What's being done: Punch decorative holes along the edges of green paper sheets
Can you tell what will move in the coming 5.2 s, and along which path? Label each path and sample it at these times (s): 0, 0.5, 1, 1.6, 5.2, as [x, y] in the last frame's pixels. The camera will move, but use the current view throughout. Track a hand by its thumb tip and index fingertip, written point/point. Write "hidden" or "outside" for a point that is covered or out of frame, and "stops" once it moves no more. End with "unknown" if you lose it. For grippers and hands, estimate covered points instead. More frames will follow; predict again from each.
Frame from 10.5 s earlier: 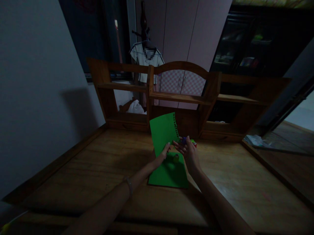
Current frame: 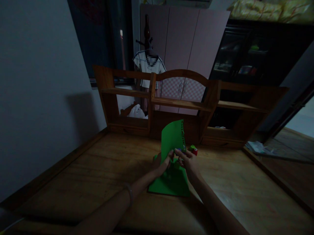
purple craft punch: [179, 152] [176, 151] [177, 151] [185, 151] [183, 152]
right hand: [178, 152]/[179, 156] [175, 153]/[174, 155] [181, 148]/[175, 152] [189, 145]/[181, 152] [187, 151]/[186, 150]

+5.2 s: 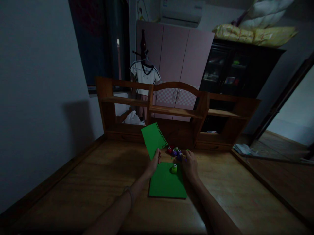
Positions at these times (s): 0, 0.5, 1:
right hand: [183, 155]/[182, 155] [172, 149]/[172, 148] [172, 149]/[171, 146]

